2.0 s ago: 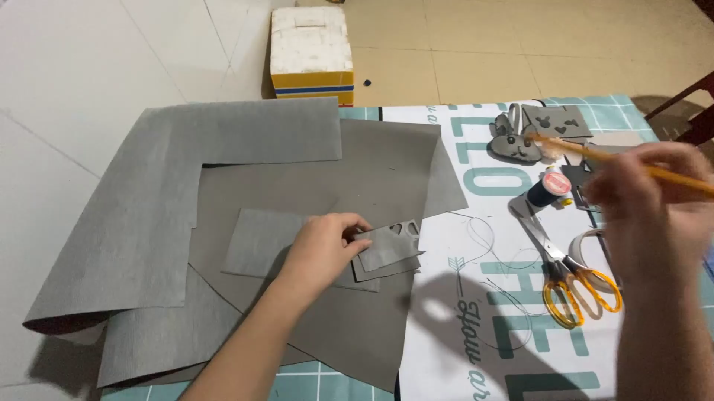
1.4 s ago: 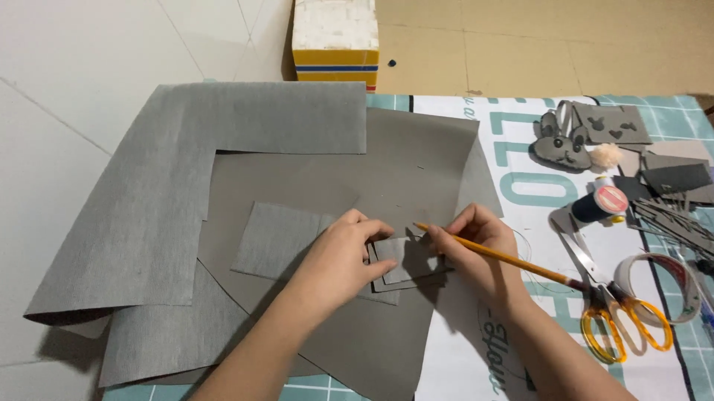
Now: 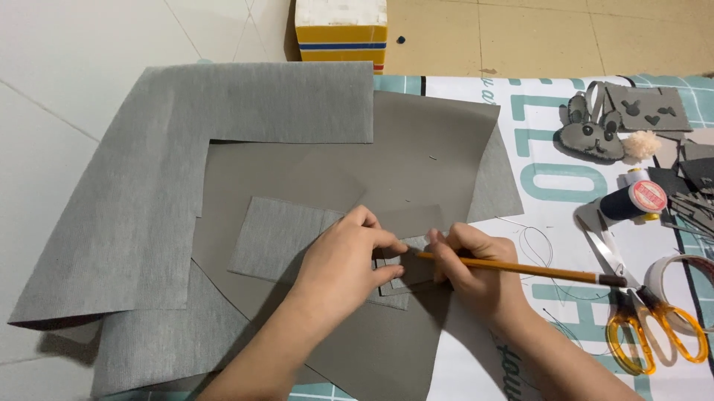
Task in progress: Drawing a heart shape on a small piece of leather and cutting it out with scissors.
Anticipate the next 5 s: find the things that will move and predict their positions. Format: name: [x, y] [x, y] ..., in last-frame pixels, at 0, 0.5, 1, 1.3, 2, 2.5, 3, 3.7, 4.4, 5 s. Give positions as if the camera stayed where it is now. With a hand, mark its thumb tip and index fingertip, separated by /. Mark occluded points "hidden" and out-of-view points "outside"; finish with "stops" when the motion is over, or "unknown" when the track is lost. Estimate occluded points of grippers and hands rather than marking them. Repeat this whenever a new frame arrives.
orange pencil: [520, 268] [519, 265] [524, 271] [532, 269] [533, 271] [535, 278] [537, 284] [534, 301] [533, 296] [540, 285]
right hand: [430, 238]/[439, 270] [432, 239]/[440, 268] [444, 234]/[449, 265] [448, 237]/[454, 265] [446, 236]/[451, 265] [445, 257]/[449, 276] [454, 257]/[462, 283] [449, 272]/[451, 295] [448, 268]/[453, 296] [456, 253]/[470, 281]

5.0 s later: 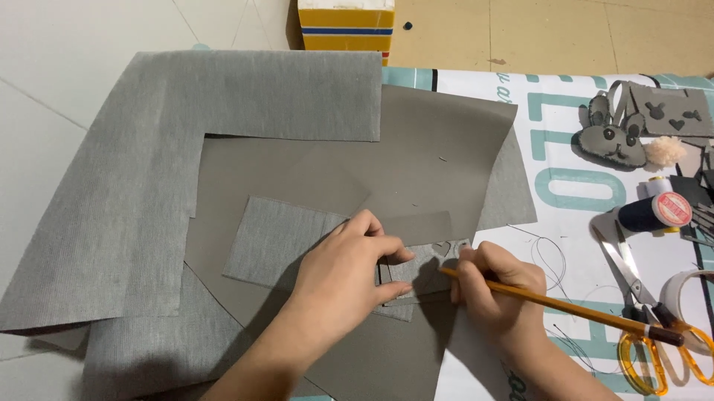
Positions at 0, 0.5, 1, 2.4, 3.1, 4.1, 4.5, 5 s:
orange pencil: [558, 304] [546, 304] [536, 306] [537, 285] [514, 289] [524, 285] [510, 288] [523, 284]
left hand: [408, 289]/[405, 262] [407, 289]/[405, 262] [406, 289]/[404, 263] [403, 289]/[404, 252] [399, 288]/[402, 255] [391, 294]/[395, 259] stops
right hand: [467, 263]/[482, 295] [458, 243]/[473, 285] [441, 253]/[469, 287] [454, 250]/[469, 287] [429, 249]/[455, 279] [434, 245]/[440, 279] [423, 247]/[436, 279] [433, 258]/[445, 286]

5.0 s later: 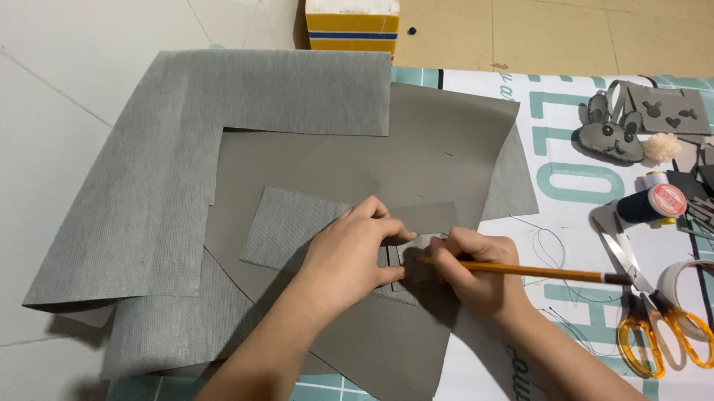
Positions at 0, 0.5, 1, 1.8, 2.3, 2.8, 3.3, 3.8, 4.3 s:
orange pencil: [524, 271] [534, 266] [512, 272] [528, 264] [532, 259] [546, 248] [579, 244] [521, 257] [518, 255]
left hand: [395, 277]/[400, 246] [398, 278]/[401, 246] [396, 278]/[401, 249] [395, 276]/[398, 248] [395, 277]/[398, 247] [396, 279]/[399, 249] [402, 281]/[404, 240] [404, 278]/[410, 235] [395, 280]/[403, 238]
right hand: [438, 247]/[449, 273] [449, 236]/[456, 266] [425, 236]/[439, 266] [440, 246]/[455, 274] [439, 242]/[447, 271] [455, 252]/[466, 275] [499, 193]/[501, 222] [430, 241]/[449, 273] [424, 241]/[437, 268]

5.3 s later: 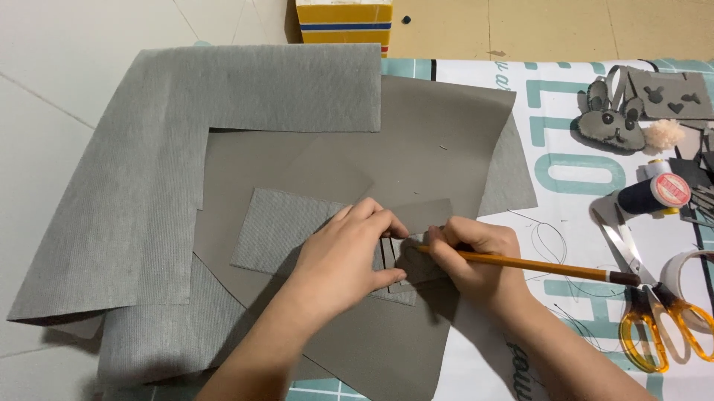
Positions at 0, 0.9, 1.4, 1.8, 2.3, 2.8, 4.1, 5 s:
orange pencil: [525, 264] [541, 260] [554, 263] [560, 255] [600, 229] outside outside outside
small gray leather piece with cutouts: [423, 261] [428, 258] [429, 258] [430, 258] [435, 262] [447, 270] [423, 238] [433, 226]
orange-handled scissors: [646, 282] [646, 282] [646, 282] [646, 282] [646, 282] [646, 282] [646, 282] [675, 307]
left hand: [392, 282]/[395, 241] [392, 282]/[393, 242] [392, 280]/[393, 242] [391, 282]/[394, 242] [396, 284]/[400, 244] [426, 274]/[442, 257] [422, 245]/[417, 222] [428, 235]/[410, 226]
right hand: [430, 234]/[453, 264] [452, 234]/[456, 259] [467, 233]/[465, 257] [471, 231]/[469, 256] [542, 193]/[558, 222] outside outside [649, 337]/[663, 343]

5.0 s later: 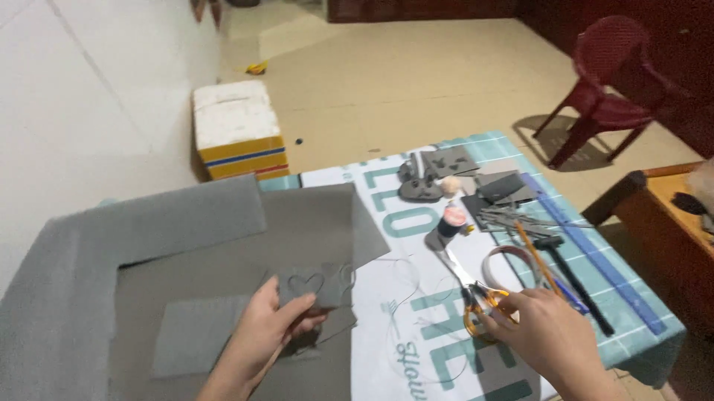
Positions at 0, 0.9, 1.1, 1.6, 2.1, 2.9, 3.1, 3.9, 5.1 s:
small gray leather piece with cutouts: [314, 286] [312, 272] [311, 265] [301, 258] [313, 282] [313, 284] [313, 281] stops
orange-handled scissors: [472, 286] [523, 289] [384, 332] [358, 340] [346, 331] [351, 337] stops
left hand: [310, 293]/[298, 292] [287, 282]/[274, 309] [297, 276]/[287, 301] [303, 286]/[313, 276] [316, 289]/[324, 291] [315, 293]/[268, 324] [315, 290]/[280, 326] [318, 295]/[273, 332] [314, 292]/[282, 329]
right hand: [486, 317]/[501, 318] [502, 307]/[500, 289] [383, 356]/[377, 365] [358, 369]/[364, 385] [346, 360]/[359, 382] [356, 364]/[372, 379] [361, 364]/[377, 375] [360, 366]/[375, 381] [362, 365]/[369, 377]

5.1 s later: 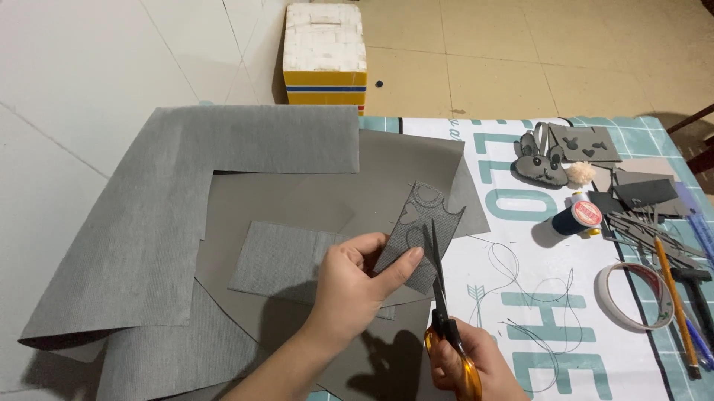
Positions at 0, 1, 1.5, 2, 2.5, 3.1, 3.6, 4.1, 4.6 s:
small gray leather piece with cutouts: [422, 236] [423, 243] [426, 245] [429, 251] [430, 253] [431, 253] [429, 253] [429, 258] [433, 267]
left hand: [419, 253]/[377, 281] [422, 256]/[365, 279] [422, 253]/[380, 284] [430, 263]/[389, 290] [425, 260]/[407, 285] [428, 261]/[400, 290] [427, 261]/[412, 285] [423, 260]/[416, 276] [430, 266]/[421, 283]
right hand: [433, 338]/[433, 349] [436, 336]/[427, 345] [445, 334]/[428, 354] [453, 330]/[433, 339] [445, 333]/[430, 347] [442, 334]/[428, 344] [438, 334]/[428, 353] [436, 342]/[427, 353] [455, 343]/[429, 350]

